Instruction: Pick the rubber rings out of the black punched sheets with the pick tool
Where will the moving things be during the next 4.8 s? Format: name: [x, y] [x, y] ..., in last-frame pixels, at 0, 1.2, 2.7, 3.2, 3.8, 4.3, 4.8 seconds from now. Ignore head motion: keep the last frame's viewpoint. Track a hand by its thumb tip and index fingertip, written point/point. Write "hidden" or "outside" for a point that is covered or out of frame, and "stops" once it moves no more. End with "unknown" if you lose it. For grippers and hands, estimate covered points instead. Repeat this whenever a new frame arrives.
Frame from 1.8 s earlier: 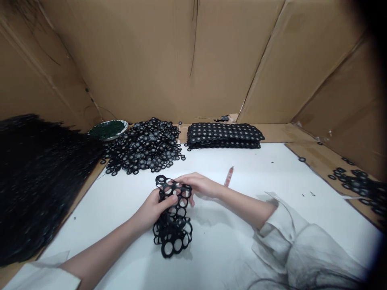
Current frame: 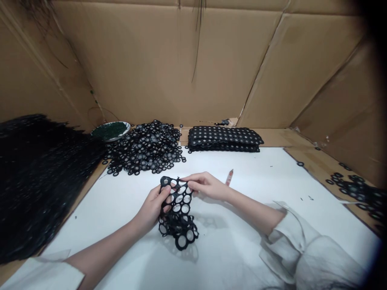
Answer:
emptied black rubber lattice sheet: [178, 213] [172, 213] [169, 221] [171, 214] [170, 201] [162, 184] outside
left hand: [172, 185]/[175, 188] [169, 184]/[169, 193] [166, 182]/[169, 189] [167, 180]/[168, 185] [153, 175]/[158, 176] [167, 209]/[164, 194] unknown
right hand: [187, 184]/[180, 186] [185, 199]/[181, 201] [157, 182]/[152, 181] [168, 155]/[173, 168] [164, 147]/[163, 146] [127, 104]/[141, 121] [60, 63]/[69, 57]

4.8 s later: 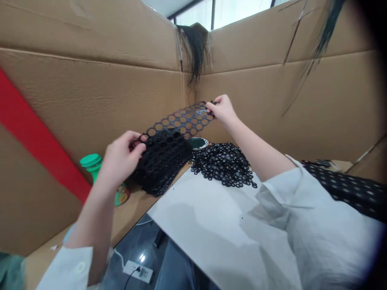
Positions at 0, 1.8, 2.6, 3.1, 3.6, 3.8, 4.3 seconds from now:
black punched sheet with rings: [345, 184] [345, 184] [345, 184] [345, 184] [345, 184] [345, 184] [334, 176]
right hand: [207, 104]/[212, 100] [324, 127]/[322, 133] unknown

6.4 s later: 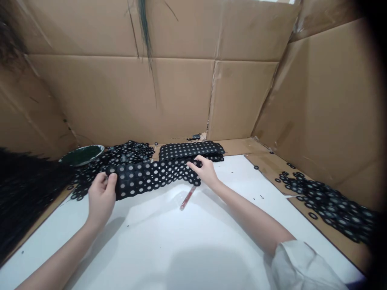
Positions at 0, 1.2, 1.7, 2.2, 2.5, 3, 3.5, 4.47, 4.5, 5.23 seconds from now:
black punched sheet with rings: [154, 175] [168, 188] [168, 187] [168, 186] [168, 187] [168, 189] [166, 189] [157, 192] [158, 192] [170, 190]
left hand: [114, 178]/[116, 177] [136, 189]/[132, 185] [130, 187]/[127, 182] [128, 187]/[127, 184] [128, 186]/[127, 184] [128, 187]/[128, 185] [126, 187]/[127, 185] [114, 186]/[115, 182] [115, 186]/[116, 182] [131, 190]/[132, 188]
right hand: [189, 164]/[194, 167] [206, 182]/[208, 177] [207, 180]/[209, 179] [209, 179]/[209, 179] [209, 179]/[209, 180] [209, 179]/[210, 180] [208, 179]/[209, 179] [203, 187]/[204, 189] [203, 187]/[205, 188] [213, 178]/[216, 179]

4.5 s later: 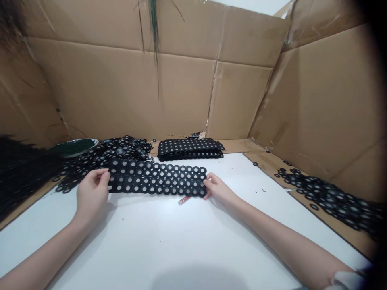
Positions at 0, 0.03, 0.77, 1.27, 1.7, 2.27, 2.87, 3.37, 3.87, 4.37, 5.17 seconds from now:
black punched sheet with rings: [158, 178] [158, 178] [173, 175] [164, 176] [162, 177] [164, 176] [166, 176] [169, 175] [176, 177] stops
left hand: [109, 174]/[110, 171] [109, 174]/[110, 171] [127, 178]/[128, 177] [119, 178]/[119, 175] [115, 177]/[115, 173] [117, 177]/[117, 171] [121, 177]/[121, 172] [123, 176]/[123, 173] [128, 178]/[129, 176] stops
right hand: [203, 180]/[205, 181] [204, 180]/[206, 181] [215, 170]/[218, 171] [207, 175]/[212, 177] [208, 177]/[211, 179] [208, 176]/[211, 177] [212, 175]/[213, 176] [215, 174]/[214, 175] [217, 174]/[216, 175] [217, 174]/[218, 175] [218, 174]/[219, 176]

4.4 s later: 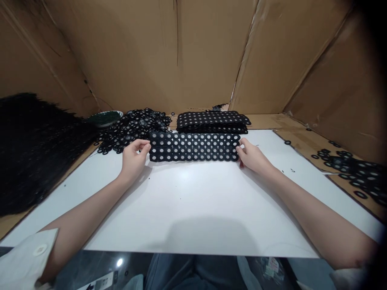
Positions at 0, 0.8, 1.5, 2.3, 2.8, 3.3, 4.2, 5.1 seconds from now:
black punched sheet with rings: [194, 147] [194, 147] [189, 147] [188, 148] [189, 149] [192, 152] [195, 156] [195, 158]
pink pick tool: [239, 164] [239, 164] [239, 164] [239, 164] [239, 164] [239, 164] [239, 164] [236, 149]
left hand: [150, 146]/[151, 143] [150, 145]/[151, 143] [146, 144]/[146, 142] [146, 144]/[147, 139] [148, 145]/[148, 142] [152, 148]/[152, 147] [157, 153]/[156, 152] [160, 153]/[156, 158]
right hand: [238, 148]/[238, 150] [238, 148]/[240, 151] [234, 147]/[235, 149] [234, 150]/[236, 151] [234, 151]/[237, 153] [235, 154]/[238, 156] [236, 156]/[240, 156] [240, 150]/[238, 144]

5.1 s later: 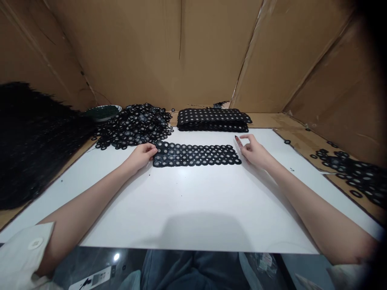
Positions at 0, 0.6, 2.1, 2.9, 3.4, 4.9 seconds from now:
pink pick tool: [241, 146] [175, 143] [171, 157] [185, 150] [184, 151] outside
right hand: [240, 148]/[239, 142] [174, 135]/[171, 144] [170, 156]/[169, 157] [180, 143]/[181, 149] [177, 153]/[181, 150] [363, 147]/[376, 153]

